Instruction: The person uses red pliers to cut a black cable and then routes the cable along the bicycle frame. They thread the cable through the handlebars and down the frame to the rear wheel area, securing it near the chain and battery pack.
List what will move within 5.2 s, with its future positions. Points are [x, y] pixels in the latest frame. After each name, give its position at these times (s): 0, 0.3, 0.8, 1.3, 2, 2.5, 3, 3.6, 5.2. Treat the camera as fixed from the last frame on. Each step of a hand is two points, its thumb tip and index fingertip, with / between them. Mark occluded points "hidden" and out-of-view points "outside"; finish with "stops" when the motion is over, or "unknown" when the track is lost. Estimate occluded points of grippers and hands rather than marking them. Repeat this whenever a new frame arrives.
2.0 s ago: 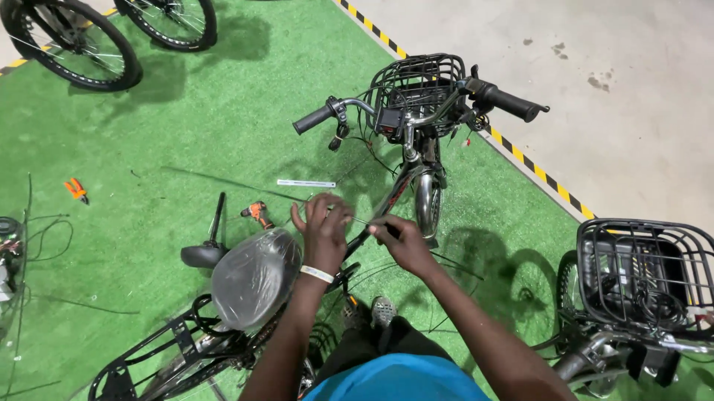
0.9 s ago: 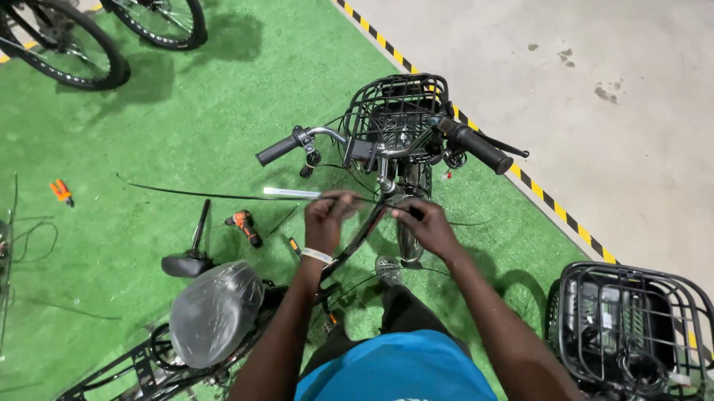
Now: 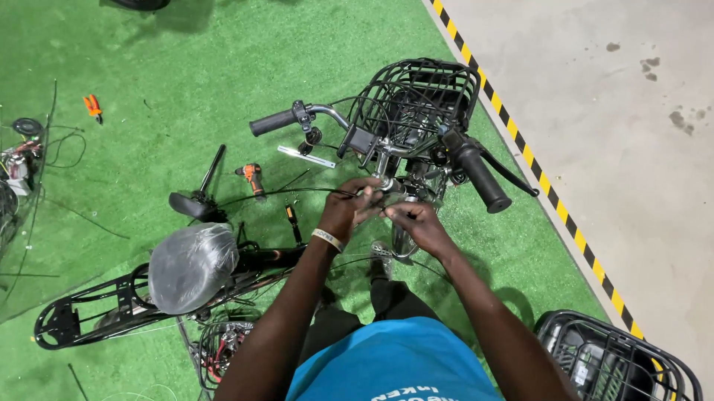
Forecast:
long black cable: [307, 190] [262, 147] [194, 137] [243, 155] [291, 142] [282, 126] [289, 146] [273, 143] [316, 146]
left hand: [371, 187]/[375, 181] [273, 131]/[278, 123] [140, 143]/[138, 126] [275, 127]/[282, 127] [345, 113]/[356, 115] [333, 108]/[343, 110] [334, 126]/[346, 127] [321, 128]/[333, 133] [350, 140]/[355, 138]
right hand: [388, 214]/[383, 208] [434, 208]/[433, 205] [387, 165]/[392, 168] [381, 174]/[388, 168] [394, 157]/[405, 167] [397, 163]/[411, 169] [388, 165]/[402, 165] [391, 178]/[397, 177] [412, 207]/[407, 205]

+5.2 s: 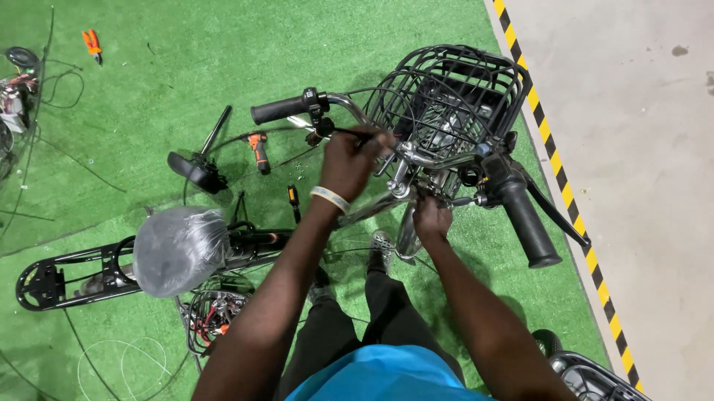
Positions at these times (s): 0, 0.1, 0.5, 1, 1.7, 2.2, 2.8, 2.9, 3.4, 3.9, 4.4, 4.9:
long black cable: [340, 131] [373, 158] [381, 195] [385, 194] [392, 170] [396, 160] [399, 158] [404, 159] [401, 161] [401, 150] [358, 118] [397, 213]
left hand: [382, 138]/[388, 136] [403, 165]/[408, 155] [388, 202]/[383, 198] [400, 219]/[398, 216] [406, 211]/[402, 206] [401, 207]/[397, 205] [388, 215]/[386, 205] [386, 218]/[382, 204] [392, 211]/[387, 212] [397, 212]/[398, 211] [387, 212]/[388, 209] [386, 217]/[383, 215]
right hand: [433, 205]/[427, 201] [428, 223]/[433, 228] [431, 235]/[431, 235] [420, 238]/[420, 235] [429, 228]/[428, 223] [429, 221]/[429, 218] [409, 208]/[409, 207] [410, 209]/[409, 207] [405, 206]/[404, 208] [409, 202]/[403, 208] [408, 203]/[404, 206] [416, 201]/[416, 204]

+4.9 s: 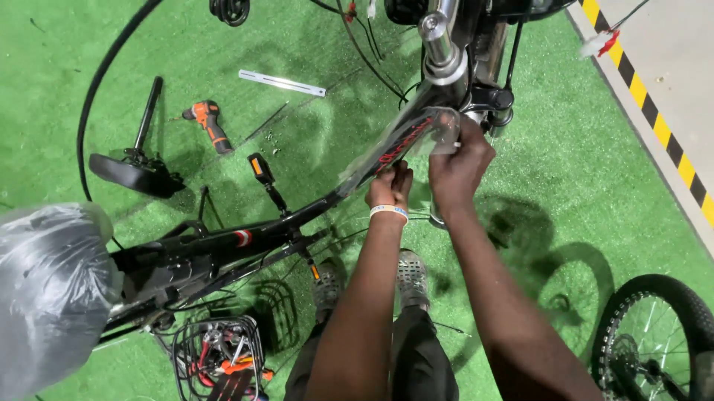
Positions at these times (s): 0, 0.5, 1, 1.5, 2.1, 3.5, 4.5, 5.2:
long black cable: [407, 154] [388, 174] [375, 184] [374, 189] [380, 175] [386, 155] [385, 164] [366, 163]
left hand: [390, 169]/[385, 169] [373, 192]/[378, 182] [347, 197]/[337, 192] [345, 206]/[339, 193] [344, 191]/[340, 178] [344, 194]/[343, 192] [340, 198]/[338, 192] [332, 190]/[335, 186]
right hand: [443, 109]/[444, 119] [387, 169]/[394, 163] [367, 189]/[370, 186] [337, 221]/[339, 220] [339, 205]/[338, 203] [353, 183]/[355, 184] [385, 164]/[385, 160] [353, 169]/[354, 168]

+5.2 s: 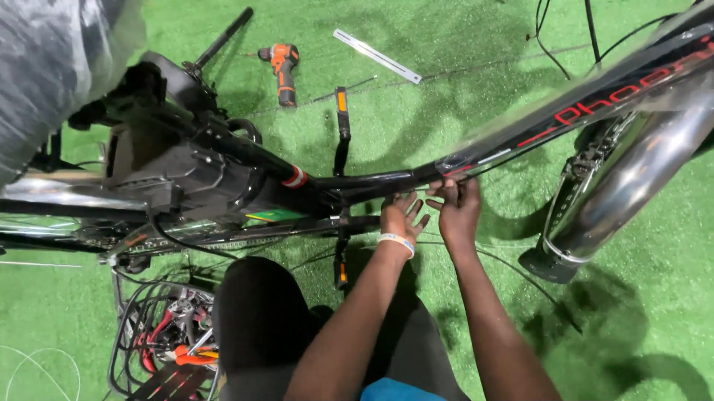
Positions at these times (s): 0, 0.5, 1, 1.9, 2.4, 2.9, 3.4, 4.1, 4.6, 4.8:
long black cable: [446, 183] [466, 185] [415, 202] [409, 196] [403, 195] [411, 185] [398, 205] stops
metal bicycle chain: [234, 245] [234, 245] [234, 245] [234, 245] [234, 245] [234, 245] [234, 245] [234, 245] [254, 247] [262, 241]
left hand: [399, 196]/[398, 194] [352, 235]/[363, 235] [331, 254]/[332, 251] [321, 226]/[319, 229] [306, 219]/[309, 217] [283, 216]/[282, 222] [330, 243]/[333, 236] [347, 245]/[345, 227] [325, 235]/[318, 228] [322, 237]/[325, 238]
right hand: [450, 180]/[450, 180] [445, 183]/[460, 178] [428, 194]/[448, 179] [406, 191]/[408, 189] [402, 188]/[400, 185] [411, 207]/[401, 206] [410, 217]/[385, 216] [389, 213]/[370, 213] [387, 212]/[371, 209] [391, 209]/[375, 208]

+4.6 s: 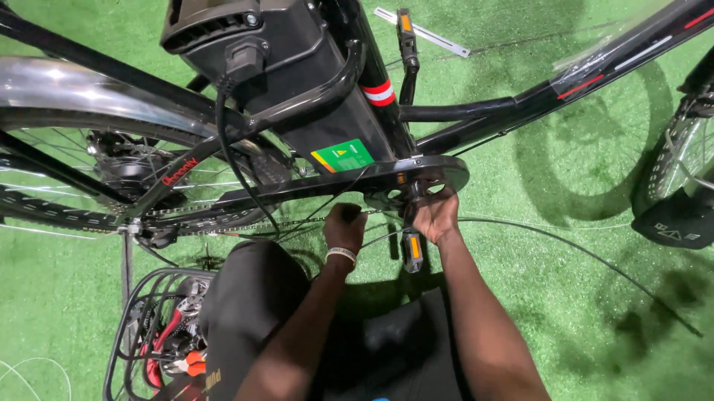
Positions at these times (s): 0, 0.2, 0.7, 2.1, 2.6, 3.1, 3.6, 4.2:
black pedal with crank arm: [413, 250] [413, 250] [413, 250] [413, 250] [424, 247] [443, 240] [478, 231] [509, 211]
metal bicycle chain: [296, 221] [300, 219] [307, 211] [305, 219] [305, 221] [308, 222] [299, 225] [300, 223]
left hand: [366, 215]/[358, 208] [360, 220]/[362, 223] [378, 209]/[381, 208] [377, 210]/[390, 204] [372, 203]/[388, 200] [374, 205]/[393, 202] [365, 205]/[371, 202] [376, 208]/[379, 208]
right hand: [439, 181]/[419, 180] [443, 179]/[422, 180] [448, 185]/[430, 189] [451, 204]/[451, 209] [424, 233]/[435, 243] [436, 231]/[446, 241] [481, 212]/[486, 224] [529, 190]/[530, 203]

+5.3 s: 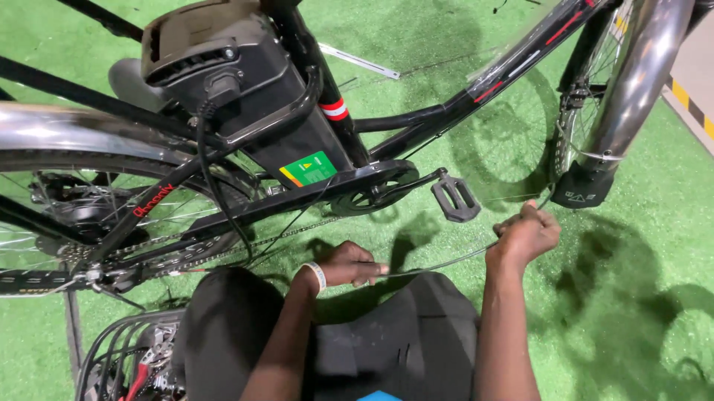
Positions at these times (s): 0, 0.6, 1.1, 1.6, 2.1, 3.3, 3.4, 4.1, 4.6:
long black cable: [424, 146] [424, 146] [424, 146] [424, 146] [422, 143] [443, 137] [445, 132] stops
black pedal with crank arm: [455, 198] [470, 194] [348, 224] [385, 240] [414, 232] stops
thin dark cable: [480, 252] [477, 158] [439, 179] stops
metal bicycle chain: [284, 234] [284, 234] [273, 235] [260, 238] stops
left hand: [380, 264]/[370, 278] [390, 260]/[387, 234] [377, 267]/[371, 257] [321, 227]/[318, 225] [304, 223]/[298, 214] [330, 193]/[323, 195] [336, 198]/[322, 200] [337, 197]/[339, 195] [338, 195]/[341, 194]
right hand: [534, 199]/[541, 206] [503, 170]/[492, 179] [343, 210]/[359, 204] [375, 238]/[387, 231] [410, 180]/[421, 177] [458, 122]/[461, 122] [461, 116]/[470, 114] [490, 91]/[495, 94] [487, 90]/[494, 92]

